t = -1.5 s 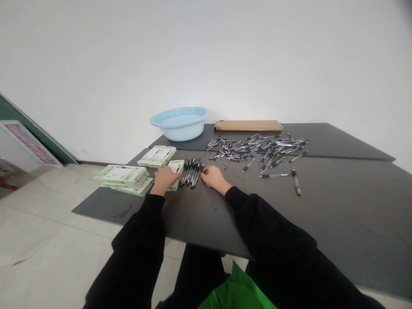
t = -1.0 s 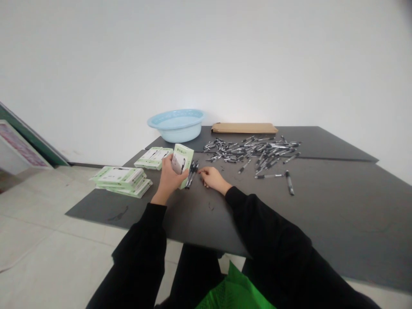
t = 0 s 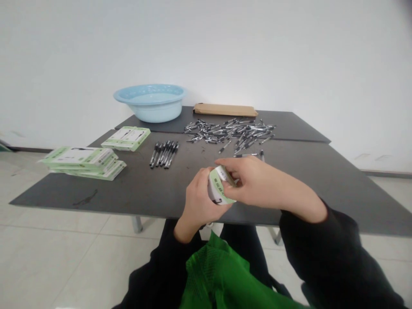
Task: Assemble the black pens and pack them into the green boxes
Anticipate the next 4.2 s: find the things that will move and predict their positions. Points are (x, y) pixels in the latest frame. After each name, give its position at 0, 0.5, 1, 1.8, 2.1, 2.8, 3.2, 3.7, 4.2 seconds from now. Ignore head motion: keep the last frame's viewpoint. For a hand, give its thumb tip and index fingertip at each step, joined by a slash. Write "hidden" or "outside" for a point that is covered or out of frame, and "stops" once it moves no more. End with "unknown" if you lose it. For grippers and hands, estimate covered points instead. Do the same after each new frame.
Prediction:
green and white pen box: (220, 186) (212, 182) (206, 182) (207, 178) (206, 183) (205, 183) (204, 186) (204, 188) (202, 192)
left hand: (230, 197)/(216, 171) (223, 192)/(201, 171) (220, 190)/(197, 170) (219, 183)/(199, 155) (216, 184)/(204, 166) (207, 184)/(203, 163) (199, 172)/(203, 170) (202, 179)/(201, 175) (184, 171)/(194, 170)
right hand: (225, 186)/(219, 186) (221, 169)/(204, 166) (214, 163)/(194, 161) (218, 167)/(195, 174) (218, 175)/(208, 161) (219, 198)/(214, 178) (212, 195)/(218, 177) (215, 197)/(221, 179) (215, 200)/(220, 181)

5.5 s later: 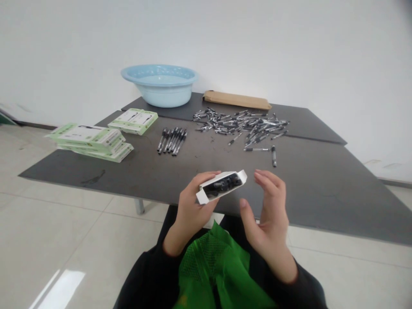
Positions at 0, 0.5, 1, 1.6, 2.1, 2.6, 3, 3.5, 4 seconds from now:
green and white pen box: (220, 187) (223, 193) (224, 194) (227, 192) (224, 195) (224, 194) (224, 194) (224, 193) (219, 191)
left hand: (219, 193)/(216, 177) (221, 200)/(221, 183) (222, 201)/(223, 185) (226, 200)/(224, 182) (222, 200)/(221, 184) (222, 200)/(222, 184) (222, 199)/(221, 182) (222, 199)/(221, 182) (218, 196)/(216, 180)
right hand: (245, 201)/(251, 176) (232, 216)/(222, 206) (237, 214)/(227, 199) (241, 212)/(237, 193) (239, 210)/(231, 197) (242, 209)/(239, 193) (240, 207)/(236, 187) (245, 208)/(241, 193) (246, 205)/(243, 188)

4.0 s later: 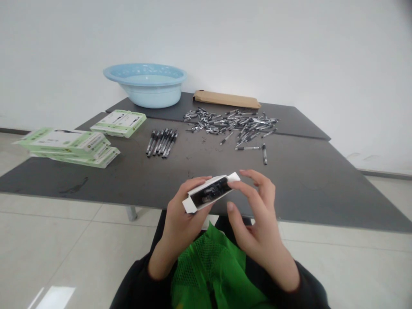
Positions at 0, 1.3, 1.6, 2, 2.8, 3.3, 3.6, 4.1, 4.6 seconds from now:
green and white pen box: (210, 194) (140, 170) (160, 167) (180, 167) (186, 176) (183, 177) (187, 173) (184, 176) (178, 172)
pair of black pens: (171, 144) (182, 147) (203, 148) (215, 145) (202, 138) (185, 156) (230, 121) (186, 145) hidden
black pen: (167, 143) (179, 149) (199, 148) (209, 157) stops
left hand: (209, 199)/(205, 182) (150, 172)/(131, 162) (168, 170)/(152, 158) (186, 173)/(173, 158) (192, 182)/(180, 165) (192, 180)/(180, 164) (192, 181)/(179, 164) (192, 180)/(180, 163) (181, 179)/(167, 164)
right hand: (237, 207)/(232, 189) (181, 146)/(184, 142) (204, 153)/(206, 150) (215, 147)/(215, 150) (185, 146)/(186, 154) (174, 161)/(168, 165) (199, 107)/(191, 135) (154, 149)/(171, 157) (192, 136)/(189, 137)

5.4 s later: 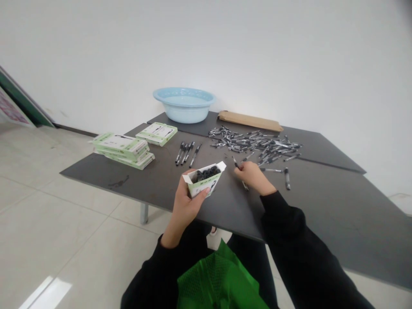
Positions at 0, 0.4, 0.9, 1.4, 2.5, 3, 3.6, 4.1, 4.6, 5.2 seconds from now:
green and white pen box: (205, 181) (205, 181) (199, 185) (201, 180) (151, 181) (161, 179) (209, 182) (215, 187) (214, 187) (207, 187)
black pen: (240, 173) (242, 138) (201, 162) (192, 172) hidden hidden hidden hidden hidden hidden
small bunch of black pens: (190, 154) (190, 154) (190, 154) (190, 154) (190, 155) (195, 160) (251, 147) (230, 148) (220, 162) (210, 181)
left hand: (207, 188)/(198, 173) (209, 188)/(199, 173) (208, 189)/(200, 172) (207, 187)/(200, 174) (159, 183)/(147, 178) (169, 181)/(157, 175) (210, 188)/(202, 173) (219, 196)/(210, 176) (218, 191)/(210, 171) (219, 191)/(212, 174)
right hand: (237, 167)/(241, 174) (230, 145)/(225, 147) (198, 172)/(199, 175) (201, 169)/(182, 147) (192, 147)/(199, 146) (193, 152)/(196, 148) (230, 142)/(229, 130) (225, 150)/(221, 137) (213, 172)/(206, 157) (212, 189)/(198, 171)

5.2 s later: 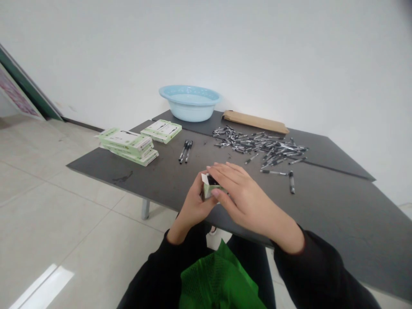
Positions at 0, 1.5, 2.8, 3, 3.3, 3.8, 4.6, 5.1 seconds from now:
green and white pen box: (210, 187) (251, 182) (256, 185) (258, 185) (248, 179) (241, 185) (231, 189) (233, 191)
left hand: (222, 192)/(215, 174) (211, 189)/(215, 187) (213, 191)/(218, 192) (213, 191)/(218, 193) (215, 192)/(219, 194) (234, 197)/(233, 182) (217, 187)/(222, 176) (224, 184)/(228, 174)
right hand: (215, 189)/(202, 170) (229, 189)/(250, 173) (235, 190)/(259, 178) (237, 191)/(260, 178) (235, 190)/(258, 178) (224, 194)/(250, 179) (243, 196)/(256, 177) (249, 187)/(252, 169)

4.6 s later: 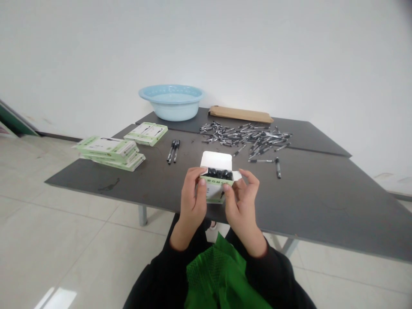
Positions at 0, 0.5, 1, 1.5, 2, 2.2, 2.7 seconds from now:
left hand: (202, 182)/(206, 171) (207, 178)/(211, 167) (212, 178)/(210, 168) (201, 179)/(210, 170) (203, 175)/(213, 177) (207, 168)/(214, 175) (209, 168)/(217, 171)
right hand: (228, 187)/(239, 167) (231, 178)/(233, 160) (222, 175)/(219, 173) (225, 179)/(213, 177) (221, 186)/(215, 179) (222, 185)/(222, 181) (223, 185)/(228, 176)

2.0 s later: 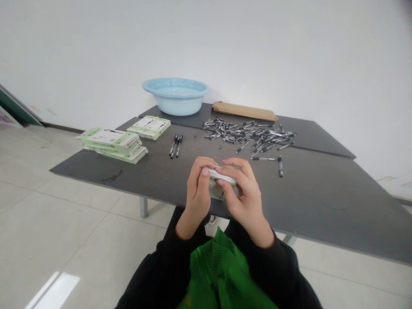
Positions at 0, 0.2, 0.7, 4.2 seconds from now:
left hand: (206, 169)/(216, 172) (211, 163)/(217, 170) (212, 163)/(220, 167) (164, 169)/(169, 171)
right hand: (224, 181)/(218, 174) (225, 180)/(225, 176) (226, 180)/(231, 171) (167, 134)/(167, 127)

